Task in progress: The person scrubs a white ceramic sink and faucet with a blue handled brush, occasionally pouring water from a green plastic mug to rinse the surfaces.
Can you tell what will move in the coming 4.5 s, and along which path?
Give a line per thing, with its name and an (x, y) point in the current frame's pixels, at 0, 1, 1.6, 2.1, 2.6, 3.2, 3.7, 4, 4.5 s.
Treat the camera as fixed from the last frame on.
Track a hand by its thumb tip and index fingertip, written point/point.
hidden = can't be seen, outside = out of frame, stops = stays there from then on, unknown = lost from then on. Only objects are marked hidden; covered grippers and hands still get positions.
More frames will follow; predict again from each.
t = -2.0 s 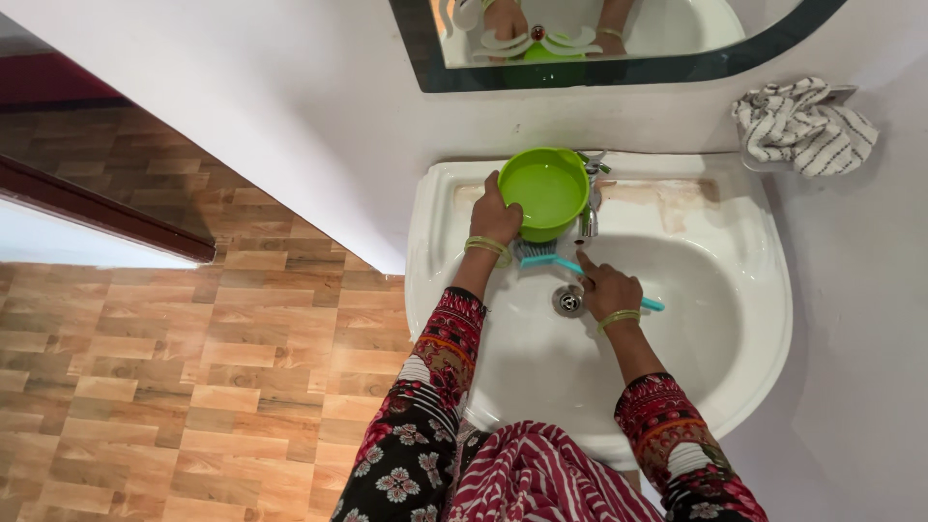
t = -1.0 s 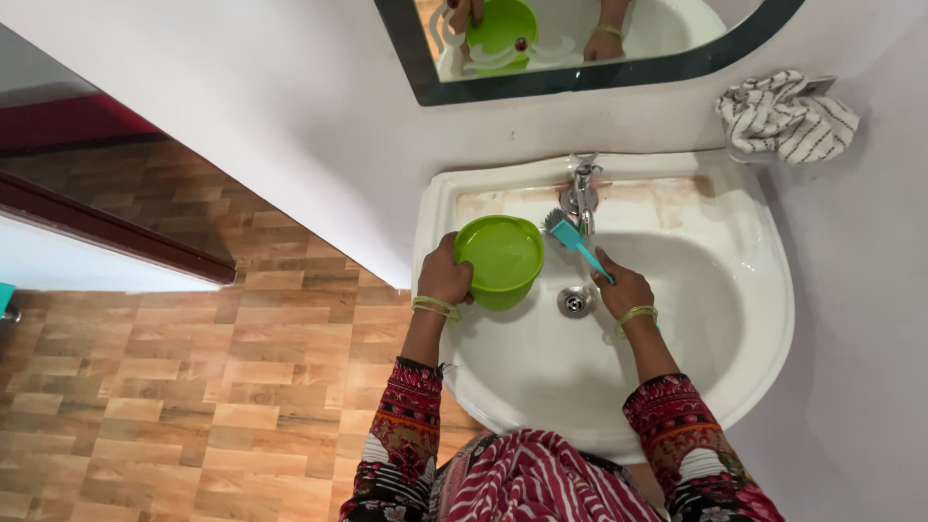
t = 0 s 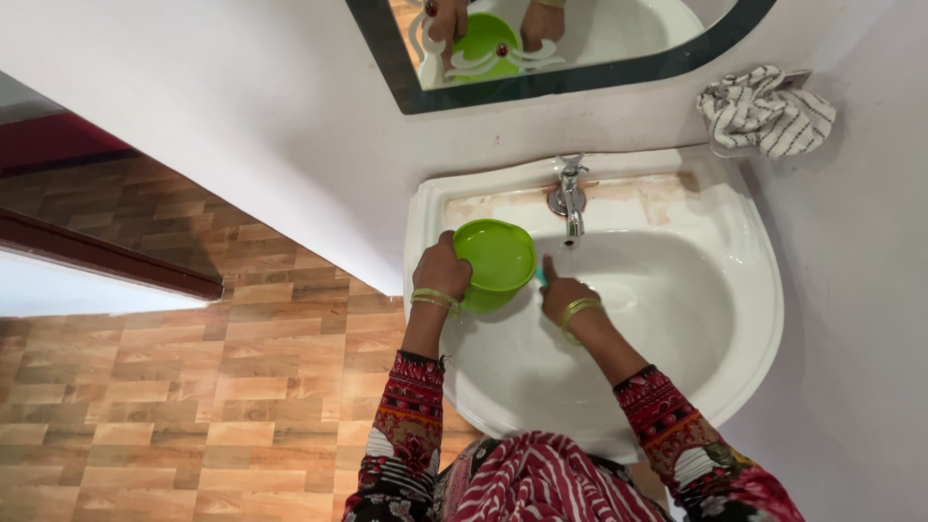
green plastic mug: (492, 262) (456, 203) (465, 195) stops
blue scrub brush: (547, 284) (557, 296) (599, 287) (577, 281) (566, 278) (603, 272) (685, 269) (731, 249) (697, 240)
left hand: (457, 266)/(457, 243) (434, 213)/(418, 192) (488, 229)/(475, 197) (486, 288)/(488, 256) (491, 302)/(485, 259) (522, 280)/(519, 244) (581, 254)/(578, 216) (611, 255)/(589, 212) (615, 251)/(604, 222)
right hand: (550, 286)/(559, 249) (559, 299)/(553, 279) (599, 291)/(586, 261) (576, 287)/(566, 259) (561, 290)/(565, 254) (597, 282)/(615, 246) (683, 276)/(692, 250) (720, 248)/(721, 222) (691, 235)/(697, 211)

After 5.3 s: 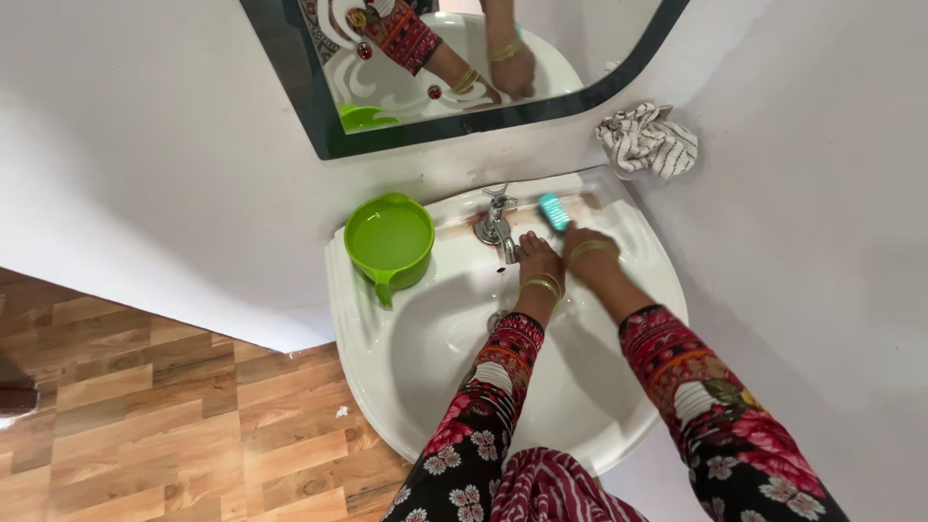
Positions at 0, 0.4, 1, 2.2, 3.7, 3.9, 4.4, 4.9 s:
blue scrub brush: (580, 248) (605, 237) (610, 234) (616, 235) (563, 246) (617, 233) (579, 240) (578, 251)
left hand: (554, 270)/(542, 236) (550, 284)/(544, 239) (548, 293)/(544, 240) (547, 294)/(541, 240) (541, 300)/(541, 242) stops
right hand: (572, 239)/(577, 232) (587, 231)/(591, 233) (588, 229)/(596, 222) (606, 234)/(608, 224) (568, 255)/(562, 217) (603, 238)/(610, 207) (572, 240)/(571, 233) (575, 254)/(571, 231)

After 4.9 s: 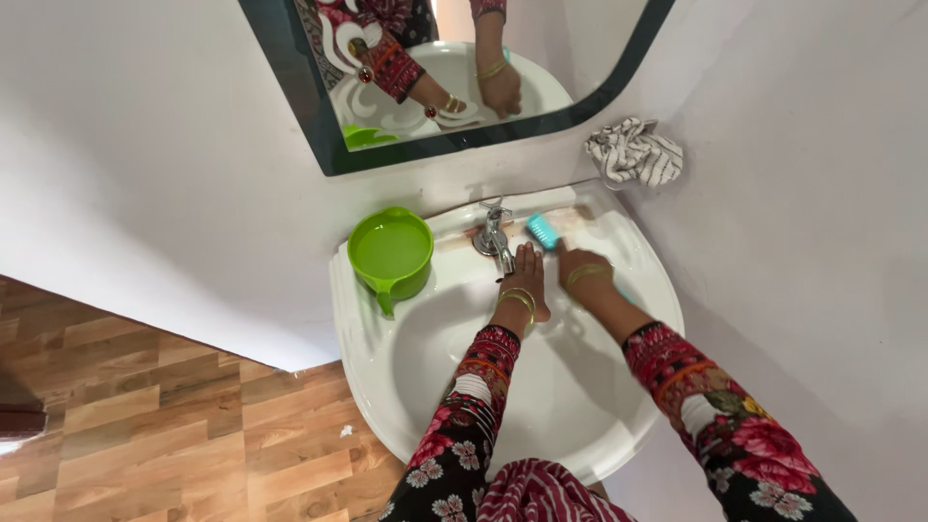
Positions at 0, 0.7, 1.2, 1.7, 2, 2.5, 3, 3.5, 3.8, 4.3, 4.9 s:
blue scrub brush: (573, 261) (627, 266) (650, 254) (643, 254) (625, 259) (603, 271) (572, 268) (567, 269) (566, 278) (633, 282) (683, 298)
left hand: (534, 309)/(536, 254) (540, 312)/(536, 254) (542, 314)/(536, 256) (537, 312)/(536, 256) (535, 315)/(537, 257) (529, 314)/(531, 258) (529, 322)/(520, 265) (530, 323)/(520, 266) (528, 321)/(520, 266) (528, 320)/(518, 266) (586, 304)/(576, 255)
right hand: (571, 264)/(566, 242) (622, 271)/(612, 250) (642, 263)/(634, 254) (637, 261)/(627, 252) (624, 270)/(605, 251) (599, 276)/(586, 261) (562, 267)/(557, 259) (565, 273)/(555, 258) (568, 287)/(555, 261) (631, 292)/(621, 257) (684, 310)/(670, 273)

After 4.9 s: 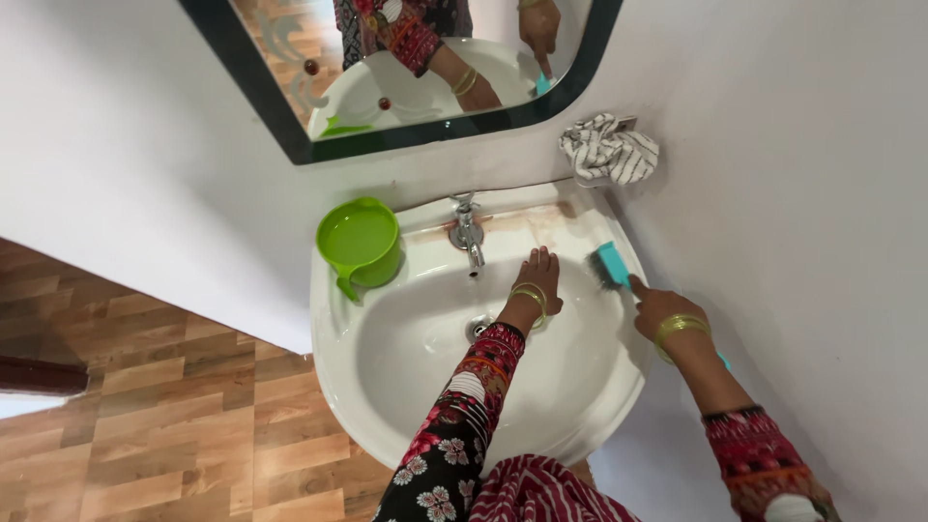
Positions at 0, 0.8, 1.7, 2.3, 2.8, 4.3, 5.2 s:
blue scrub brush: (648, 300) (624, 247) (632, 267) (612, 240) (627, 272) (649, 390) (693, 433)
left hand: (559, 303)/(551, 253) (577, 289)/(568, 239) (571, 292)/(568, 235) unknown
right hand: (646, 312)/(638, 274) (620, 252)/(619, 237) (629, 271)/(620, 244) (614, 248)/(606, 227) (629, 288)/(621, 250) (660, 395)/(632, 354) (698, 444)/(665, 393)

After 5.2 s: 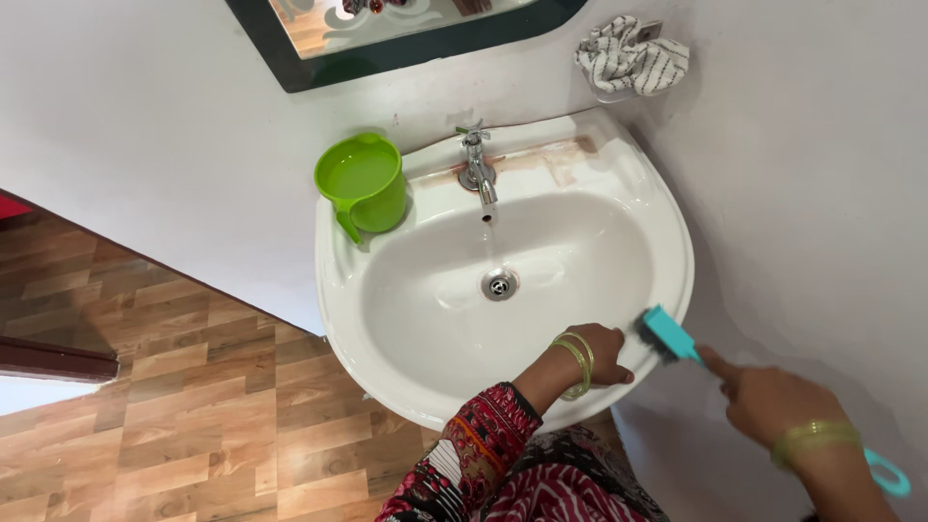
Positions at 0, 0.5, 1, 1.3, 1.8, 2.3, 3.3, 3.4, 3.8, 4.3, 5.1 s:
blue scrub brush: (740, 383) (752, 349) (743, 345) (720, 363) (710, 380) (666, 410) (603, 346) (604, 318) (594, 307) (537, 317) (485, 333)
left hand: (631, 381)/(610, 353) (628, 384)/(608, 354) (628, 382)/(609, 351) (618, 379)/(599, 356) (589, 402)/(578, 378) (582, 405)/(568, 380) (524, 404)/(499, 394) (512, 389)/(489, 397) (490, 379)/(482, 384) (487, 375)/(482, 381) (488, 371)/(485, 378)
right hand: (746, 393)/(705, 342) (743, 365)/(709, 315) (737, 362)/(708, 310) (711, 379)/(679, 334) (707, 398)/(672, 345) (676, 424)/(639, 371) (592, 363)/(592, 353) (590, 337)/(596, 333) (574, 322)/(577, 317) (531, 329)/(532, 318) (480, 333)/(468, 311)

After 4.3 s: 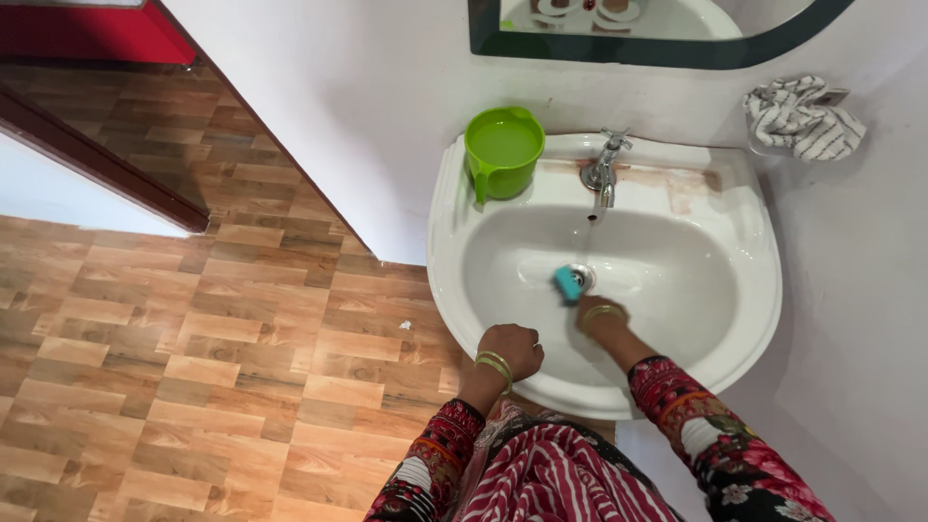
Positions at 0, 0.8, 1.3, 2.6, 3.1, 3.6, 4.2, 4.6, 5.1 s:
blue scrub brush: (592, 312) (536, 310) (555, 301) (536, 308) (538, 304) (558, 298) (537, 312) (552, 305) (571, 295)
left hand: (537, 345)/(529, 349) (538, 342)/(530, 348) (535, 342)/(526, 350) (536, 342)/(528, 348) (502, 306)/(499, 284) (479, 294)/(477, 263) (482, 295)/(479, 265) stops
right hand: (584, 320)/(585, 311) (533, 308)/(526, 284) (550, 310)/(545, 280) (537, 311)/(533, 283) (535, 307)/(531, 279) (552, 299)/(551, 274) (535, 311)/(529, 289) (548, 312)/(544, 287) (569, 310)/(561, 280)

